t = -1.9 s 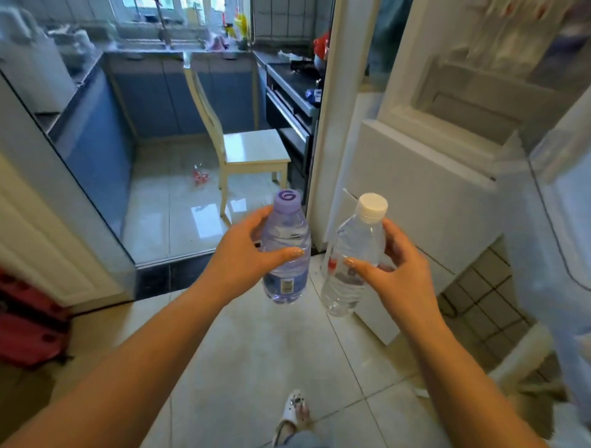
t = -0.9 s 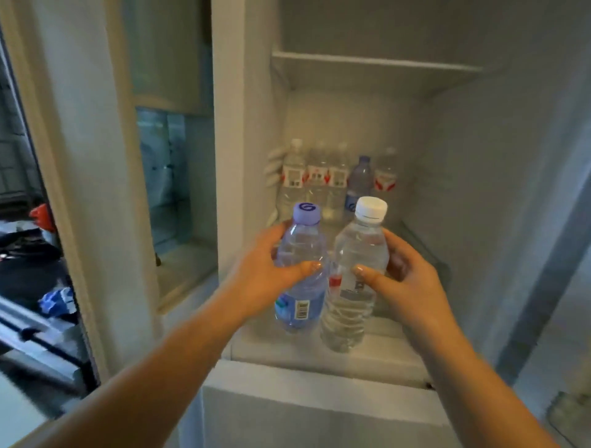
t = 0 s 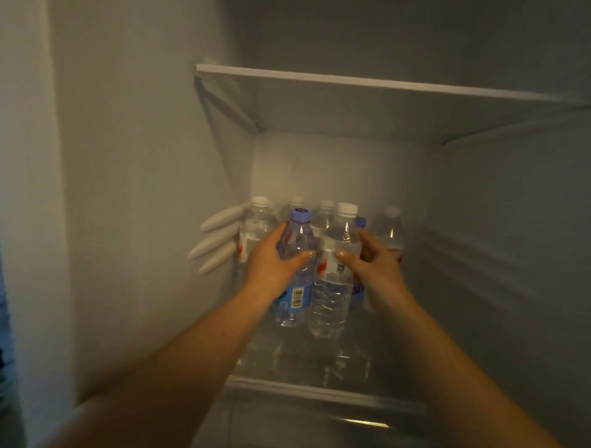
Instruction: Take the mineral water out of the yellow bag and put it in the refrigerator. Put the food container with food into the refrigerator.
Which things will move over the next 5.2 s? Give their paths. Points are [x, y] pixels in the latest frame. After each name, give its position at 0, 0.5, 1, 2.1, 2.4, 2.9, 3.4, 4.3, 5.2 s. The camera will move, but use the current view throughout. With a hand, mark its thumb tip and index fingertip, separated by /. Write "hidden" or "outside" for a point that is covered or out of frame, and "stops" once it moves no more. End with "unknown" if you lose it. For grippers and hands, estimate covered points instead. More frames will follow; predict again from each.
white-capped water bottle with red and white label: [336, 272] [331, 274] [331, 270] [327, 260] [327, 260] [327, 260] hidden hidden hidden
left hand: [311, 253]/[297, 224] [312, 259]/[290, 226] [291, 327]/[293, 261] [290, 330]/[293, 275] [298, 405]/[306, 343] outside unknown
right hand: [335, 254]/[344, 229] [327, 264]/[339, 240] [313, 304]/[330, 260] [324, 317]/[334, 278] [364, 414]/[373, 341] unknown

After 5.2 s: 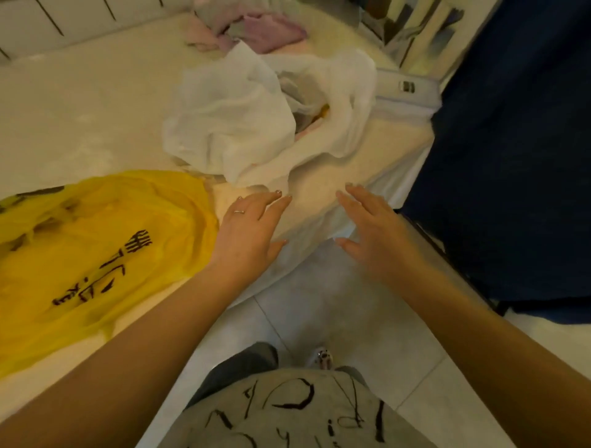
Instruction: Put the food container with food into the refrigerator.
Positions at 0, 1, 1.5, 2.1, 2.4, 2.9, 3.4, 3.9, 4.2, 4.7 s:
white plastic bag: [272, 115] [279, 139] [284, 133] [255, 107] [251, 111] [249, 104] [259, 107] [251, 109] [258, 122] [270, 79]
left hand: [282, 243]/[283, 197] [301, 129]/[279, 93] [257, 141]/[249, 104] [137, 95]/[108, 81] [118, 116]/[92, 115] [92, 87]/[58, 68] [220, 81]/[198, 54] [190, 73]/[180, 55] [188, 70]/[177, 78] [257, 33]/[230, 34]
right hand: [338, 242]/[342, 193] [271, 74]/[240, 54] [249, 83]/[241, 84] [151, 31]/[148, 33] [139, 58]/[139, 58] [150, 46]/[134, 32] [244, 63]/[228, 56] [218, 33]/[215, 34] [225, 64]/[223, 62] [266, 26]/[250, 21]

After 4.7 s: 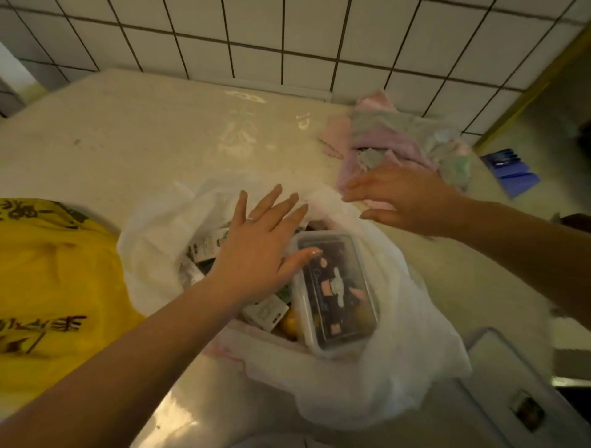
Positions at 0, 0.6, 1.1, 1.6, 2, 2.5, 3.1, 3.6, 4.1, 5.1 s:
white plastic bag: [295, 296] [309, 315] [373, 380] [373, 380] [373, 380] [373, 380] [373, 380] hidden hidden hidden
clear food container with cartoon lid: [334, 291] [334, 291] [334, 291] [331, 286] [324, 286] [268, 319] hidden hidden hidden hidden
left hand: [316, 242]/[304, 205] [434, 388]/[414, 339] [372, 344]/[331, 297] [344, 336]/[298, 297] [332, 334]/[295, 295] [266, 421]/[199, 417] unknown
right hand: [360, 217]/[347, 198] [440, 326]/[405, 293] [370, 348]/[348, 278] [350, 349]/[347, 272] [344, 347]/[337, 275] [322, 417]/[305, 307] unknown

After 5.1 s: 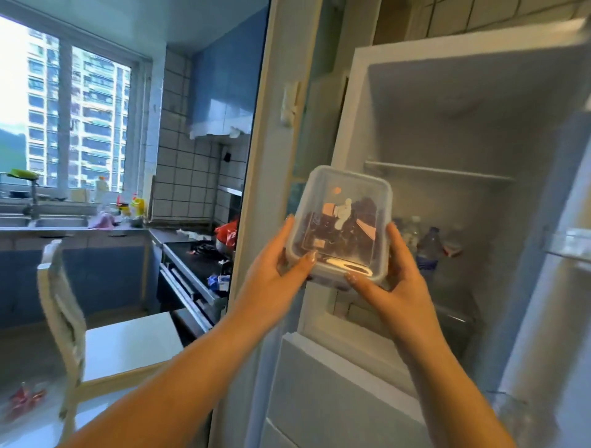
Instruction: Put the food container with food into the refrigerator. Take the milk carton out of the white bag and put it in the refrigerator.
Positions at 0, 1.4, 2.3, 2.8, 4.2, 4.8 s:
clear food container with cartoon lid: [341, 226] [403, 151] [396, 153] [396, 153] hidden hidden
left hand: [313, 250]/[297, 207] [386, 141]/[385, 138] [400, 183]/[391, 153] [400, 184]/[394, 156] outside unknown
right hand: [345, 273]/[387, 217] [403, 145]/[426, 137] [398, 183]/[405, 153] [400, 183]/[406, 156] outside unknown

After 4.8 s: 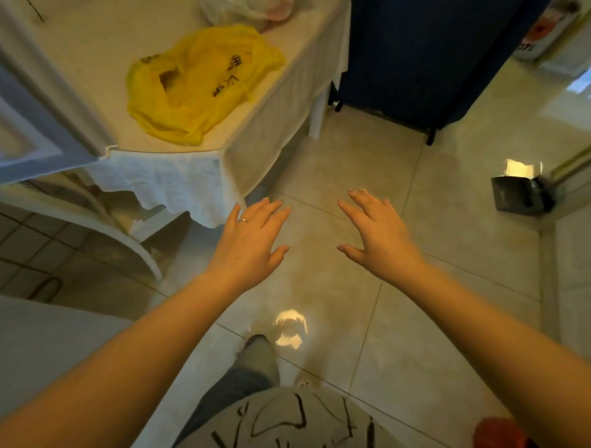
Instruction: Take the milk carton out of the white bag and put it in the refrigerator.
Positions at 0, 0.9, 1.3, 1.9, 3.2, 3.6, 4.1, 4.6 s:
left hand: [286, 244]/[286, 205] [315, 49]/[312, 24] [315, 6]/outside outside outside outside outside outside
right hand: [338, 245]/[341, 196] [346, 45]/[343, 15] outside outside outside outside outside outside

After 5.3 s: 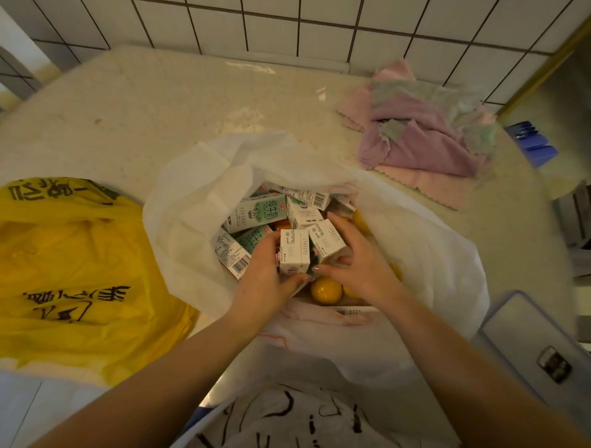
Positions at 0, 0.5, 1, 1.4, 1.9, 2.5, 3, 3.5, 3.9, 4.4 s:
small white and green milk carton: [294, 253] [248, 237] outside hidden hidden hidden hidden outside outside outside
small white and green milk carton: [328, 242] [305, 221] outside hidden hidden hidden hidden outside outside outside
left hand: [312, 274]/[290, 229] [280, 257]/[244, 210] outside unknown
right hand: [312, 270]/[322, 214] [286, 251]/[299, 196] outside unknown

